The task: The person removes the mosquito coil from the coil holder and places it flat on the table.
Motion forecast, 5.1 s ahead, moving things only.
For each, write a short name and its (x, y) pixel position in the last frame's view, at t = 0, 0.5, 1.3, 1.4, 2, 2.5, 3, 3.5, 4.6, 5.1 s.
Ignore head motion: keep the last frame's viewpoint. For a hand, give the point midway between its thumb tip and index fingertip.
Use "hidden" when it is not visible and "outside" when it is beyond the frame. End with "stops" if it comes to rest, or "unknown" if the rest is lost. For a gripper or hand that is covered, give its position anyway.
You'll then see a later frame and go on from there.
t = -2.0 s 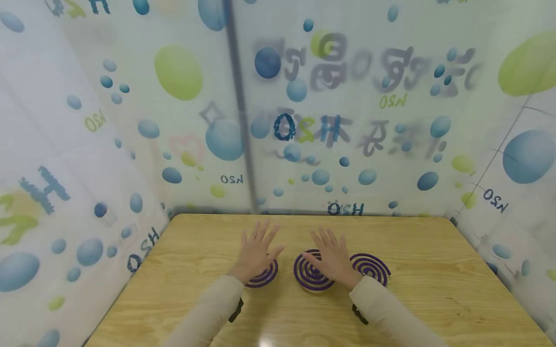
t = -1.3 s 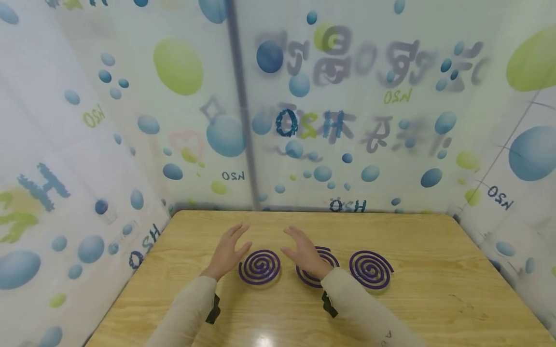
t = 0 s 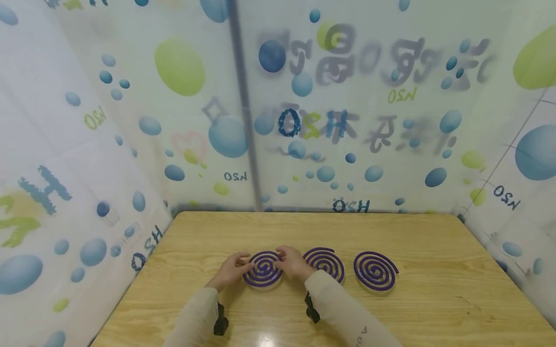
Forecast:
purple spiral mosquito coil: (262, 268) (263, 268) (262, 266) (262, 266) (265, 250) (269, 239) (270, 239) (272, 239) (273, 244) (272, 246)
left hand: (247, 261) (249, 262) (249, 260) (248, 260) (249, 242) (246, 233) (247, 234) (249, 238) (250, 246) (251, 245)
right hand: (271, 257) (270, 259) (269, 257) (269, 257) (273, 242) (277, 233) (280, 232) (283, 233) (285, 241) (283, 243)

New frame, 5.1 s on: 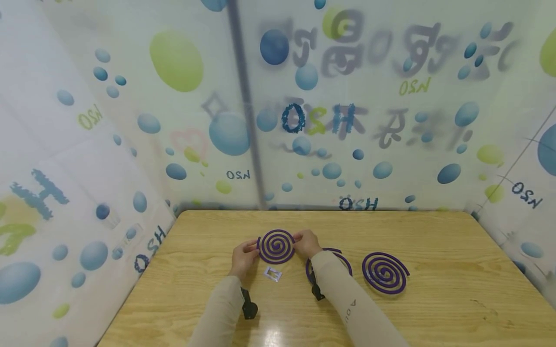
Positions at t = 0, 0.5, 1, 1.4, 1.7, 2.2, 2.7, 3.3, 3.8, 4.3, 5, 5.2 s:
left hand: (255, 245) (253, 248) (253, 249) (253, 249) (252, 249) (249, 246) (256, 242) (276, 246) (297, 256) (302, 257) (306, 263) (306, 264)
right hand: (288, 243) (289, 243) (289, 244) (288, 244) (289, 242) (286, 238) (287, 234) (308, 235) (335, 241) (344, 250) (336, 258) (335, 259)

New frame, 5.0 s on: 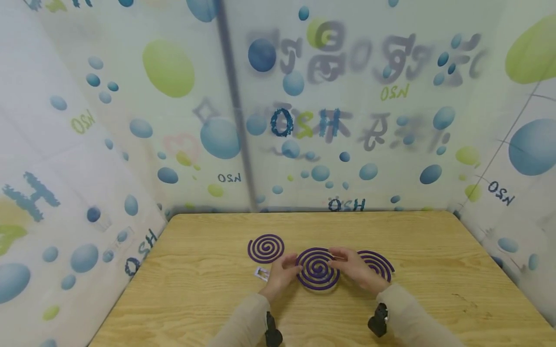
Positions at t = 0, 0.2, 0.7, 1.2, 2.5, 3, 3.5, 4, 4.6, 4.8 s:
purple spiral mosquito coil: (318, 268) (317, 269) (311, 269) (310, 268) (310, 266) (310, 265) (311, 262) (312, 258) (310, 248) (310, 243)
left hand: (295, 262) (295, 263) (291, 264) (288, 264) (289, 263) (289, 260) (290, 257) (291, 252) (289, 240) (289, 237)
right hand: (324, 256) (323, 258) (318, 260) (319, 260) (317, 259) (318, 258) (319, 256) (321, 249) (322, 238) (321, 233)

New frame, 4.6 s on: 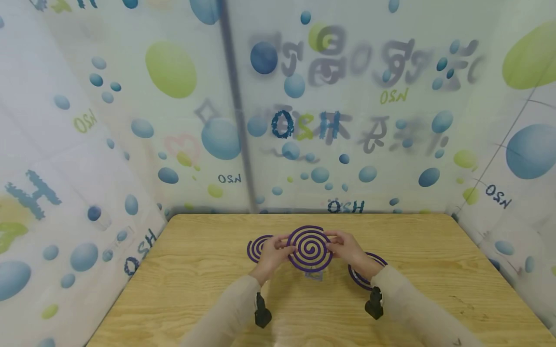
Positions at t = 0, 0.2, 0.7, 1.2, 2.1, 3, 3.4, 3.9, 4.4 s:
purple spiral mosquito coil: (309, 249) (310, 244) (310, 236) (311, 236) (310, 244) stops

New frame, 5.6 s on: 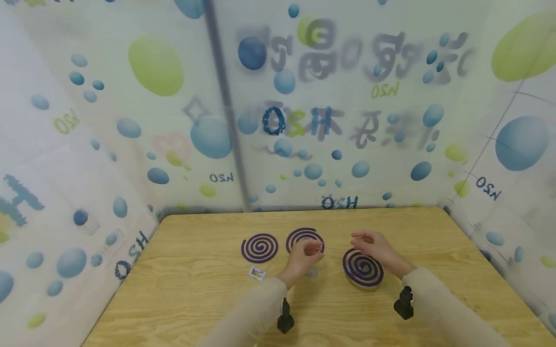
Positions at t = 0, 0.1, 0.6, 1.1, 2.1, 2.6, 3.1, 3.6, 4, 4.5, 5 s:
left hand: (318, 250) (324, 249) (337, 255) (341, 262) stops
right hand: (349, 238) (352, 238) (368, 242) (372, 252) stops

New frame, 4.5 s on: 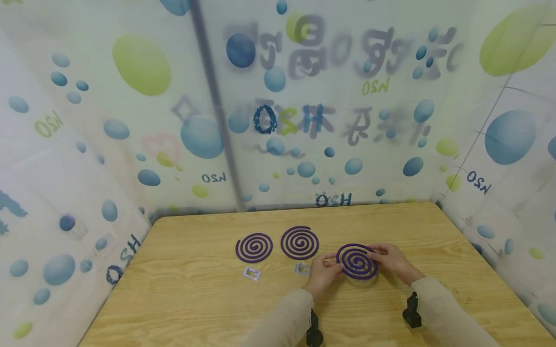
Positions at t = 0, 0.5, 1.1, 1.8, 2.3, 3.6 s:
purple spiral mosquito coil: (357, 261) (356, 261) (355, 254) (344, 239) stops
left hand: (336, 261) (336, 260) (333, 255) (323, 239) (321, 236) (324, 244)
right hand: (364, 252) (364, 252) (364, 242) (357, 230) (354, 228) (358, 236)

